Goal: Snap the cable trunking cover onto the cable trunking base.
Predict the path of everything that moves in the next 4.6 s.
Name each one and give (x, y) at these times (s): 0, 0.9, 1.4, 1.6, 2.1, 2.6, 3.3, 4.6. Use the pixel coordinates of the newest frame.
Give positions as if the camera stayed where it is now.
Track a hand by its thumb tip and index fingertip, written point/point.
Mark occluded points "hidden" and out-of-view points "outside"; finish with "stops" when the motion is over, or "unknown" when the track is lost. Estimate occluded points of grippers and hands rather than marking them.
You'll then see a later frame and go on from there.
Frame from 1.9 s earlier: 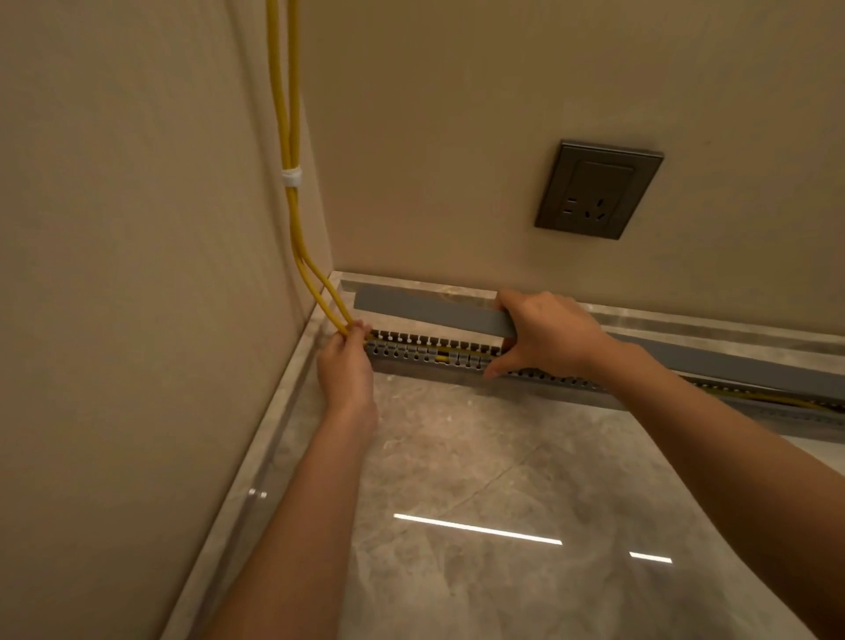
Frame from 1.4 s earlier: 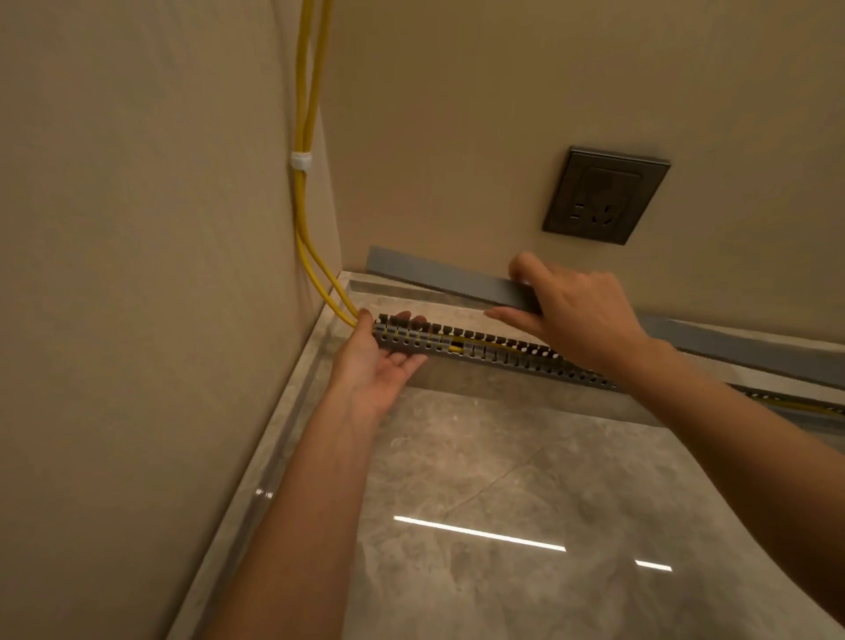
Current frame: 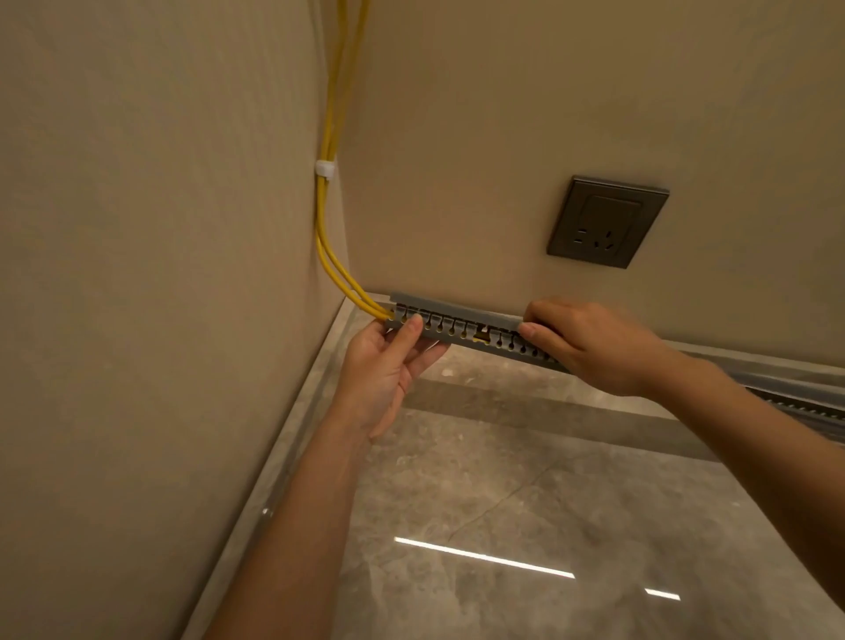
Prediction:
grey trunking cover strip: (647, 354) (638, 358) (623, 351) (624, 353) (623, 353) (621, 354) (637, 362) (610, 374)
grey slotted trunking base: (634, 380) (637, 381) (587, 364) (581, 366) (573, 363) (572, 364) (612, 382) (603, 391)
left hand: (418, 318)/(426, 311) (416, 315)/(428, 305) (416, 312)/(428, 297) (416, 314)/(427, 301) (417, 312)/(428, 298) (416, 315)/(427, 303) (418, 323)/(426, 312) (410, 315)/(427, 331)
right hand: (521, 321)/(529, 337) (425, 317)/(432, 299) (426, 304)/(426, 302) (422, 304)/(424, 305) (424, 305)/(424, 297) (426, 315)/(428, 299) (444, 323)/(430, 302) (450, 363)/(446, 348)

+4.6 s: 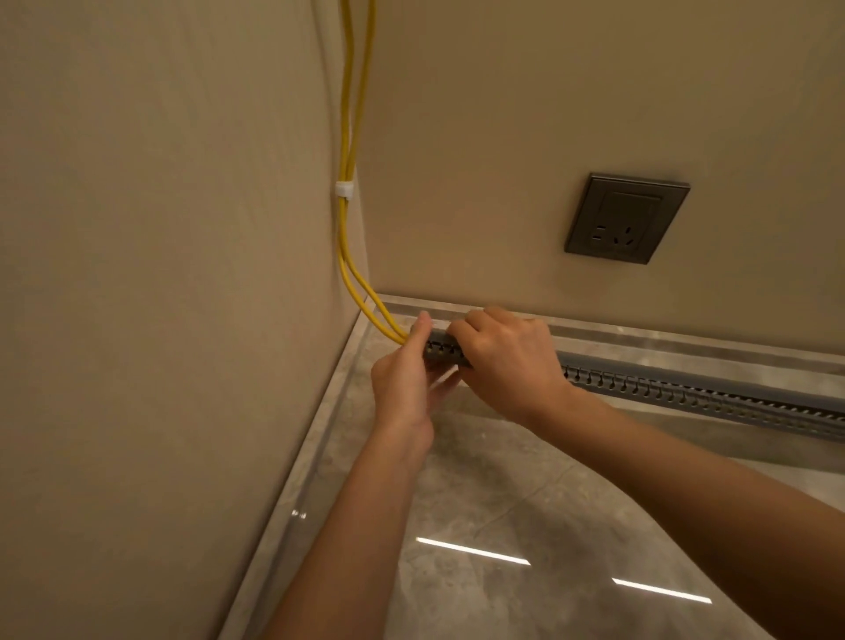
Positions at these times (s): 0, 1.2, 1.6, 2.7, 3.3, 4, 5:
grey trunking cover strip: (634, 371) (637, 382) (639, 387) (626, 385) (694, 401) (684, 405) (678, 385)
grey slotted trunking base: (627, 388) (630, 399) (639, 407) (587, 398) (620, 411) (662, 419) (676, 405)
left hand: (431, 316)/(448, 331) (428, 339)/(446, 361) (435, 342)/(441, 355) (428, 329)/(423, 348) (519, 359)/(515, 373) (486, 358)/(505, 395) (514, 391)/(504, 353)
right hand: (471, 362)/(467, 347) (478, 381)/(469, 371) (439, 358)/(447, 348) (459, 338)/(464, 361) (512, 348)/(515, 375) (492, 347)/(513, 373) (560, 382)/(555, 368)

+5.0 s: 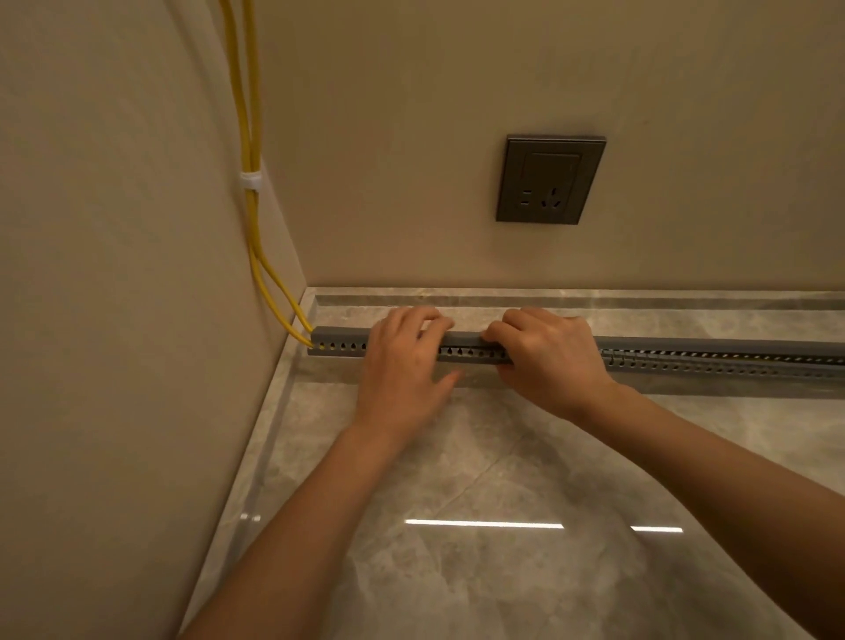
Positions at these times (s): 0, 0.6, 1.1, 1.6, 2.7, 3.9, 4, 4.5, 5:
grey trunking cover strip: (614, 342) (629, 338) (628, 334) (633, 339) (653, 324) (675, 337) stops
grey slotted trunking base: (614, 362) (629, 355) (627, 352) (632, 357) (650, 344) (676, 358) (688, 359) stops
left hand: (459, 370)/(445, 333) (453, 357)/(461, 343) (459, 357)/(463, 337) (460, 360)/(461, 346) (459, 344)/(477, 334) (457, 362)/(480, 349) (457, 366)/(481, 351) (467, 355)/(483, 338) (506, 367)/(521, 351)
right hand: (505, 355)/(497, 342) (506, 361)/(503, 331) (507, 334)/(509, 328) (504, 344)/(505, 332) (533, 331)/(531, 317) (545, 365)/(549, 328) (554, 365)/(558, 329) (557, 358)/(563, 327) (551, 359)/(560, 331)

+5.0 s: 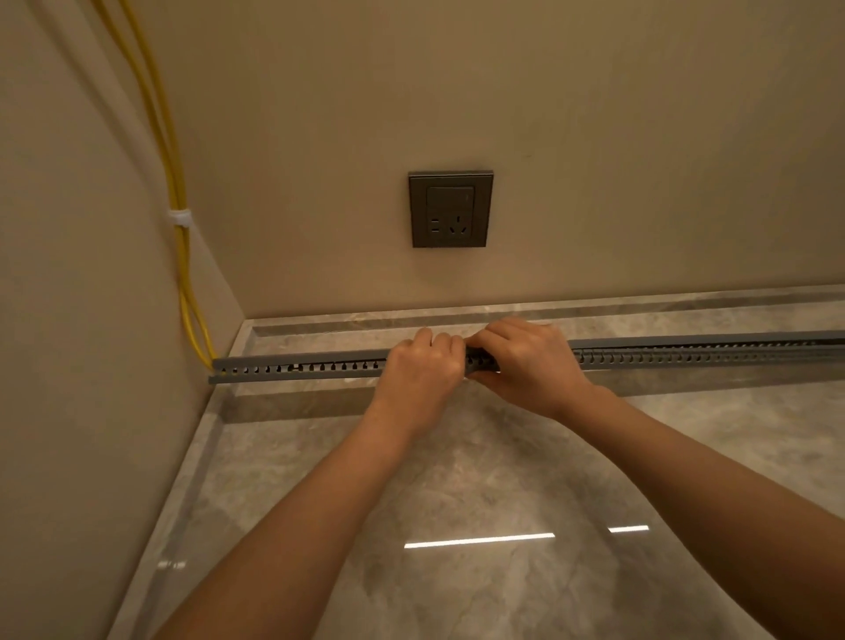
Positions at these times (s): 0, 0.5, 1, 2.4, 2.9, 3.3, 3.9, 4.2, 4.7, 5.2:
grey trunking cover strip: (574, 343) (609, 344) (620, 341) (656, 337) (646, 331) (639, 334) (563, 344) (560, 342) (563, 341) (568, 344)
grey slotted trunking base: (581, 360) (615, 363) (625, 357) (664, 353) (654, 347) (650, 349) (562, 357) (561, 356) (564, 355) (572, 358)
left hand: (429, 381)/(440, 365) (420, 391)/(432, 365) (414, 395)/(429, 369) (493, 370)/(482, 353) (484, 369)/(477, 356) (535, 351)/(523, 341) (545, 352)/(527, 332) (548, 352)/(527, 334) (531, 374)/(542, 357) (545, 384)/(552, 364)
right hand: (469, 371)/(474, 345) (514, 370)/(507, 342) (521, 373)/(520, 344) (552, 371)/(557, 343) (546, 362)/(552, 334) (539, 358)/(554, 339) (571, 369)/(570, 337) (577, 359)/(580, 340) stops

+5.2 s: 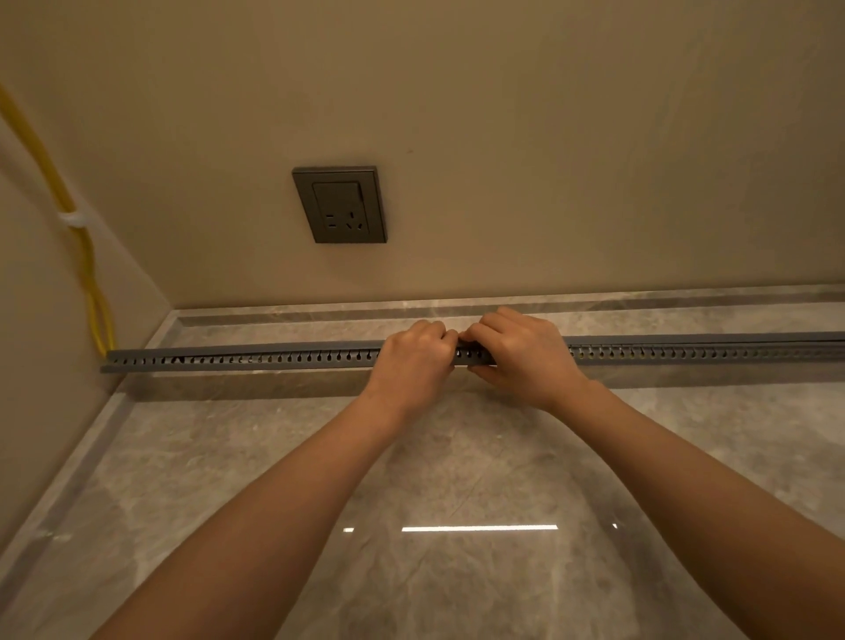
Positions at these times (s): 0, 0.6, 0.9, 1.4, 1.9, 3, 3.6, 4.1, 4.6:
grey trunking cover strip: (462, 343) (482, 342) (487, 342) (506, 343) (522, 339) (547, 340) (567, 344) (556, 346) (549, 348)
grey slotted trunking base: (465, 358) (482, 356) (488, 356) (511, 356) (521, 353) (556, 354) (570, 359) (559, 360) (545, 363)
left hand: (438, 383)/(440, 363) (435, 376)/(440, 357) (441, 369)/(447, 355) (488, 377)/(487, 359) (504, 343)/(496, 336) (545, 370)/(541, 356) (543, 391)/(542, 361) (563, 383)/(570, 365) (576, 397)/(590, 373)
right hand: (474, 362)/(473, 339) (516, 370)/(517, 339) (514, 368)/(515, 338) (520, 359)/(519, 338) (570, 364)/(571, 337) (571, 360)/(575, 343) (621, 378)/(624, 350) (616, 372)/(618, 346) (624, 363)/(623, 342)

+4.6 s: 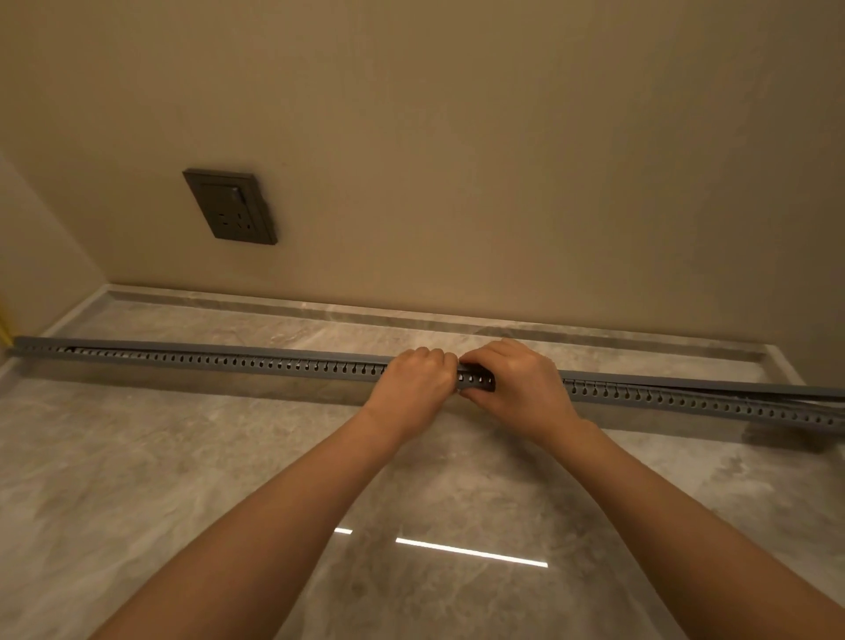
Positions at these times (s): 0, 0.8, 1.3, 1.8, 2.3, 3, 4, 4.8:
grey trunking cover strip: (396, 362) (411, 363) (416, 364) (416, 363) (417, 362) (440, 365) (460, 349) (494, 348)
grey slotted trunking base: (389, 375) (411, 376) (412, 378) (412, 375) (412, 376) (439, 379) (457, 361) (493, 362)
left hand: (423, 413)/(432, 391) (457, 369)/(450, 359) (493, 401)/(488, 386) (487, 404)/(483, 383) (486, 406)/(482, 387) (543, 379)/(540, 363) (516, 396)/(522, 382) (581, 395)/(592, 380)
right hand: (460, 386)/(465, 365) (510, 401)/(512, 369) (500, 388)/(512, 372) (563, 403)/(563, 368) (568, 408)/(568, 375) (562, 389)/(559, 372) (625, 401)/(634, 375) (618, 380)/(628, 364)

